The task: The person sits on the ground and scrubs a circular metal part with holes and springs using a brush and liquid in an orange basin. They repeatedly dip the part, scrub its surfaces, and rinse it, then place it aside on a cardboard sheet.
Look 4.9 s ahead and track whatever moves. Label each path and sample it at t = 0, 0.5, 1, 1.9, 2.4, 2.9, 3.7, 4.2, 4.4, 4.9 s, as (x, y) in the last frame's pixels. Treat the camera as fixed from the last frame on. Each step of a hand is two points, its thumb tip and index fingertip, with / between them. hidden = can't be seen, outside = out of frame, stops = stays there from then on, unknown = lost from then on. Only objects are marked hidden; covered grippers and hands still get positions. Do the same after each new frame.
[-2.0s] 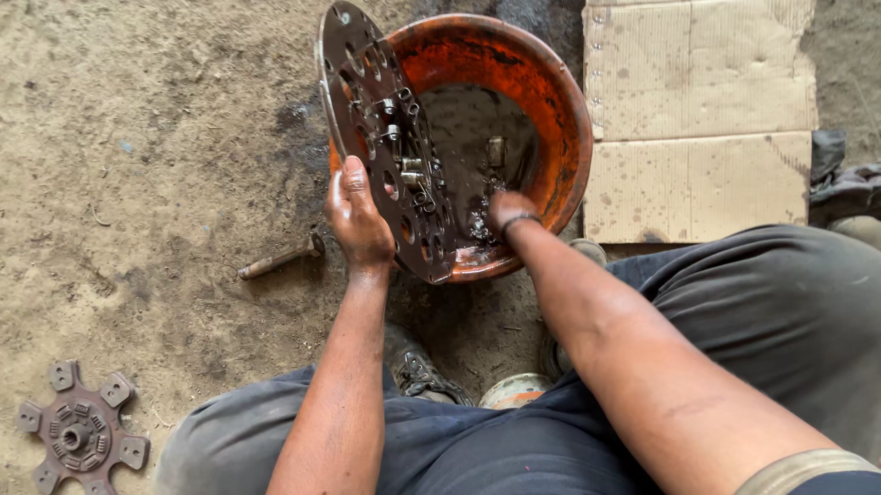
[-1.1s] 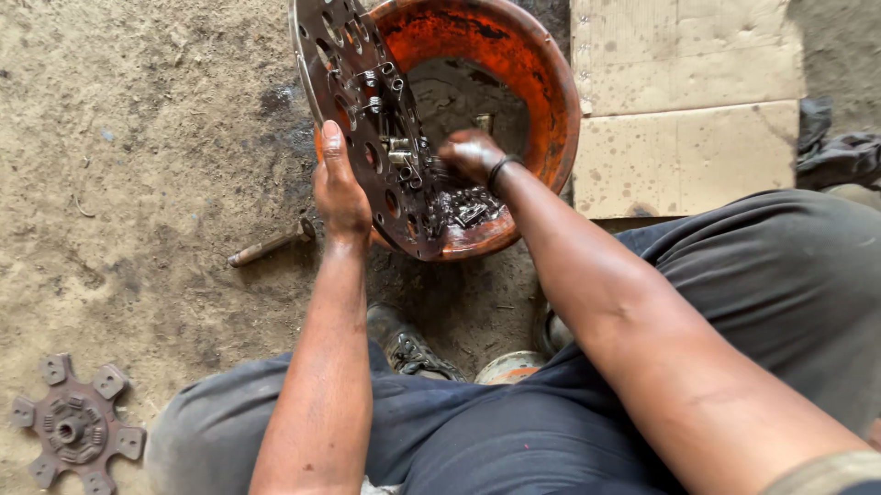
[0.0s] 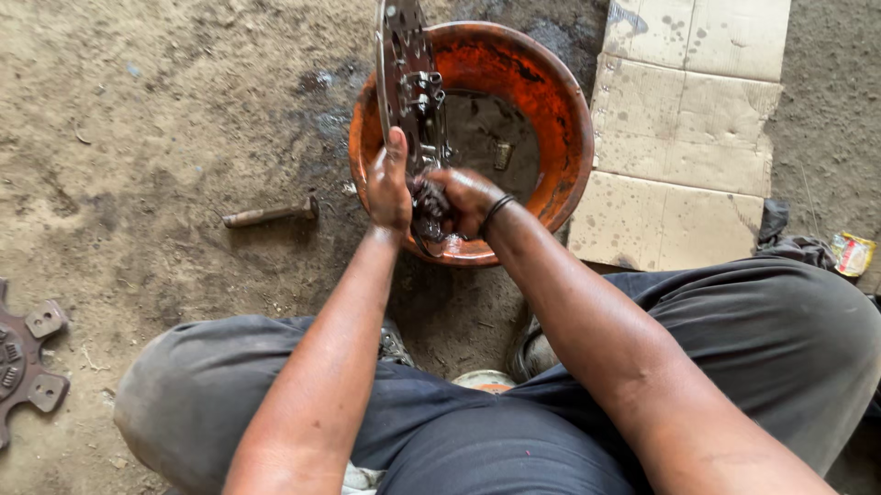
small dark scrubbing rag: (429, 201) (423, 201) (424, 207) (476, 222) (487, 205) (447, 188) (430, 194) (471, 190) (443, 214) (434, 210)
left hand: (390, 139)/(412, 127) (393, 130)/(401, 114) (396, 128)/(416, 151) (398, 123)/(408, 156) (398, 126)/(416, 142) (393, 122)/(384, 110) (391, 136)/(371, 103) (386, 130)/(389, 121) (389, 130)/(392, 120) (403, 130)/(383, 87)
right hand: (420, 174)/(418, 189) (415, 205)/(407, 200) (430, 195)/(430, 196) (486, 223)/(488, 217) (495, 212)/(501, 203) (457, 177)/(454, 171) (424, 207)/(435, 196) (463, 172)/(457, 178) (438, 193)/(438, 193) (436, 213)/(431, 200)

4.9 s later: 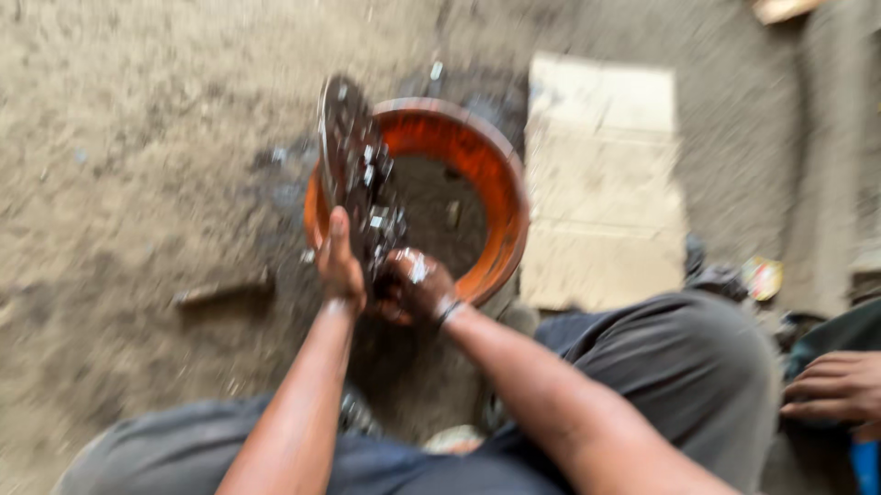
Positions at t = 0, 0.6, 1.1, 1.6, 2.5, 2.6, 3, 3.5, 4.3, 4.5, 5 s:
round perforated metal clutch plate with springs: (358, 186) (370, 190) (367, 198) (358, 199) (376, 199) (367, 200) (365, 204) (357, 205) (362, 196) stops
small dark scrubbing rag: (385, 282) (391, 274) (394, 276) (381, 284) (400, 289) (397, 269) (374, 262) (367, 252) (408, 233) (378, 222) (390, 227)
left hand: (341, 216)/(321, 176) (344, 206)/(320, 160) (344, 217)/(329, 191) (334, 212)/(353, 210) (350, 219)/(373, 219) (345, 216)/(356, 206) (344, 216)/(328, 182) (340, 230)/(322, 188) (328, 219)/(348, 204) (334, 213)/(361, 202) (331, 227)/(351, 213)
right hand: (387, 285)/(382, 273) (398, 292)/(396, 277) (392, 282)/(385, 278) (388, 293)/(371, 276) (396, 293)/(405, 283) (391, 270)/(402, 271) (373, 276)/(380, 256) (373, 265)/(376, 255) (411, 235)/(414, 241) (377, 231)/(383, 224) (402, 215)/(402, 221)

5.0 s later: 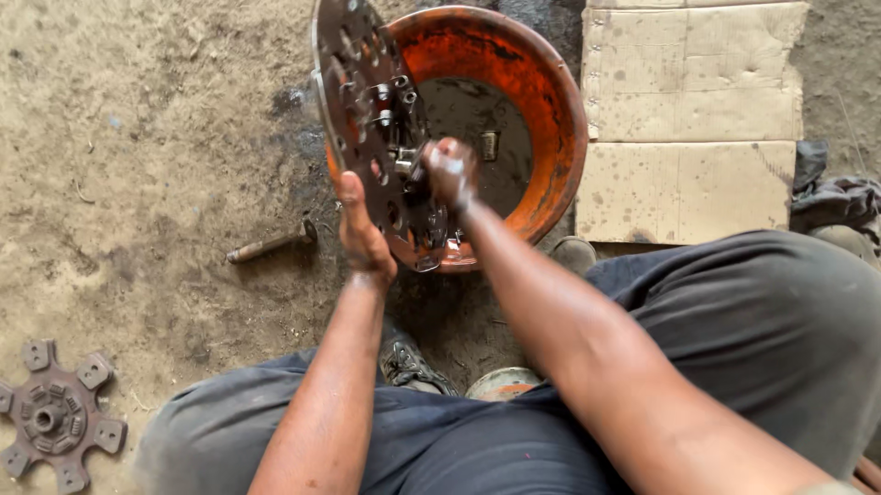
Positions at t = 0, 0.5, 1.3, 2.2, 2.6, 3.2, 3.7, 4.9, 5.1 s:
round perforated metal clutch plate with springs: (380, 135) (374, 140) (361, 137) (342, 138) (351, 162) (361, 152) (350, 140) (367, 143) (366, 136)
small dark scrubbing rag: (421, 165) (422, 167) (428, 157) (396, 175) (389, 175) (474, 175) (478, 180) (426, 191) (422, 199)
left hand: (342, 185)/(369, 159) (339, 188)/(369, 162) (334, 180)/(354, 154) (317, 186)/(308, 130) (328, 188)/(334, 158) (339, 186)/(363, 163) (329, 185)/(362, 179) (328, 183)/(356, 157) (325, 181)/(353, 156)
right hand: (434, 150)/(434, 156) (434, 147)/(436, 155) (413, 180)/(421, 172) (397, 185)/(402, 169) (387, 184)/(393, 169) (475, 182)/(485, 171) (485, 181)/(490, 180) (432, 207)/(429, 188) (429, 210)/(426, 191)

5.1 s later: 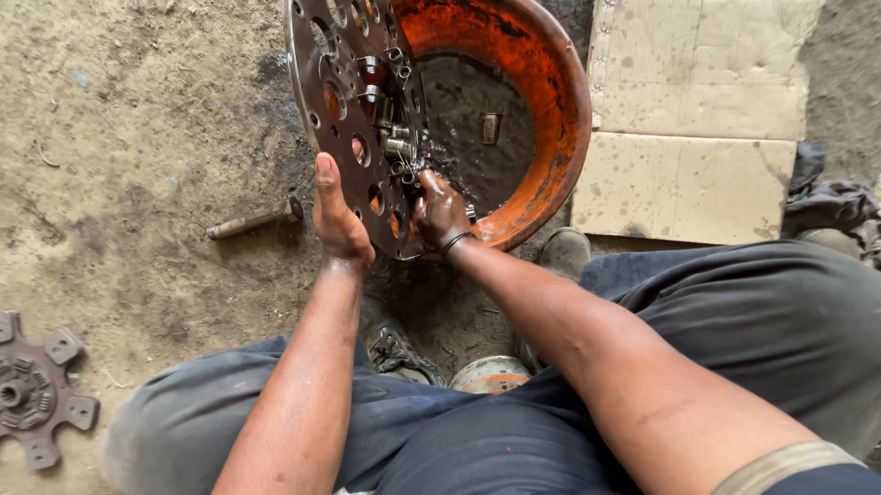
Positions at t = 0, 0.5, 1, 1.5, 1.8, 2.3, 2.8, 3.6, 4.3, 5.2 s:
small dark scrubbing rag: (418, 184) (417, 192) (424, 187) (417, 186) (422, 166) (425, 166) (412, 179) (405, 189) (407, 174) (400, 176)
left hand: (316, 164)/(347, 137) (315, 158)/(352, 134) (312, 164)/(341, 141) (309, 158)/(355, 147) (314, 157)/(359, 146) (312, 158)/(354, 142) (321, 157)/(365, 149) (313, 150)/(355, 137) (316, 150)/(363, 144) (308, 152)/(355, 139)
right hand: (425, 195)/(423, 176) (418, 202)/(421, 196) (419, 209)/(419, 195) (418, 209)/(420, 188) (428, 166)/(419, 155) (432, 176)/(429, 162) (410, 187)/(411, 172) (414, 224)/(409, 180) (413, 217)/(407, 164) (410, 237)/(409, 170)

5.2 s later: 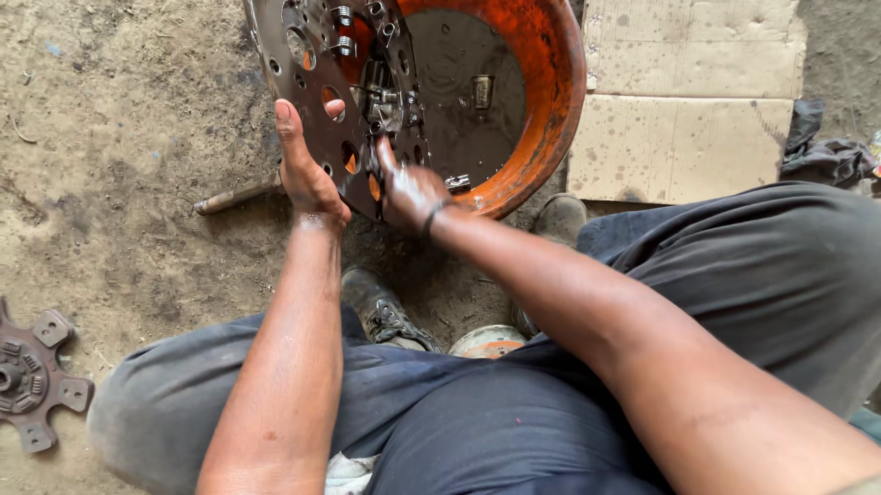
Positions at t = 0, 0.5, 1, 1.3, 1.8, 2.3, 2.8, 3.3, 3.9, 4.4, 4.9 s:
round perforated metal clutch plate with springs: (341, 80) (340, 78) (344, 80) (339, 74) (349, 66) (356, 59) (370, 62) (360, 74) (348, 81) (346, 88) (348, 79)
small dark scrubbing rag: (381, 140) (383, 144) (382, 139) (386, 147) (486, 127) (466, 146) (357, 88) (371, 33) (345, 35) (356, 53) (348, 34)
left hand: (272, 110)/(325, 97) (268, 112)/(320, 94) (274, 113)/(315, 92) (269, 109)/(304, 88) (275, 106)/(307, 85) (290, 106)/(325, 86) (291, 74)/(355, 84) (306, 78)/(331, 49) (297, 82)/(319, 51) (289, 84)/(319, 51) (298, 84)/(319, 53)
right hand: (395, 204)/(391, 134) (394, 206)/(387, 152) (389, 202)/(385, 137) (402, 158)/(389, 128) (485, 149)/(486, 122) (474, 152)/(475, 150) (350, 101)/(363, 86) (363, 35)/(369, 25) (352, 40)/(350, 33) (356, 66)/(357, 27) (369, 65)/(364, 63)

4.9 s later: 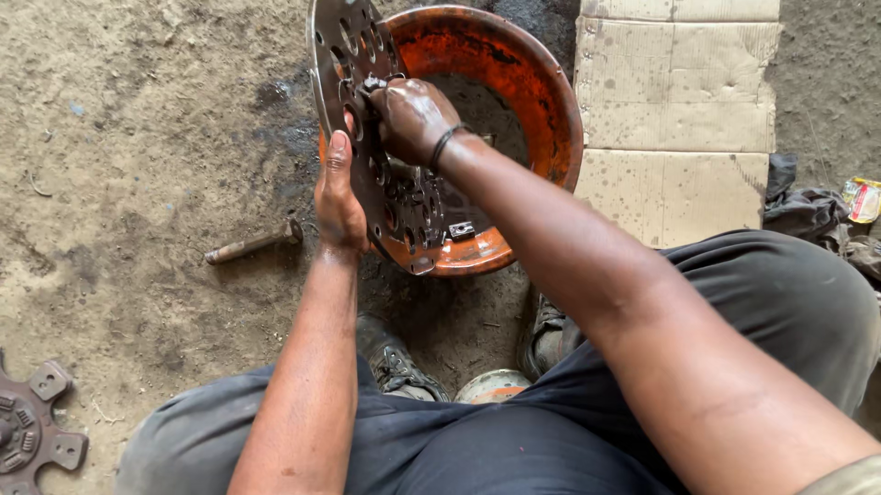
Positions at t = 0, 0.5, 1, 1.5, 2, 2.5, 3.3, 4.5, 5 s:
round perforated metal clutch plate with springs: (374, 132) (378, 126) (381, 123) (393, 125) (400, 131) (390, 125) (398, 125) (387, 123) (369, 130)
small dark scrubbing rag: (372, 94) (443, 95) (465, 190) (467, 198) (460, 203) (462, 218) (394, 143) (409, 143) (382, 75)
left hand: (333, 137)/(348, 110) (301, 136)/(352, 108) (346, 170)/(371, 174) (391, 153)/(425, 159) (296, 79)/(357, 84) (308, 87)/(315, 102) (328, 88)/(366, 83) (314, 71)/(366, 56) (314, 82)/(339, 65)
right hand: (389, 119)/(385, 118) (472, 80)/(470, 96) (470, 183)/(475, 175) (473, 188)/(476, 184) (467, 200)/(457, 197) (478, 214)/(473, 207) (403, 174)/(416, 161) (399, 149)/(403, 154) (374, 92)/(380, 87)

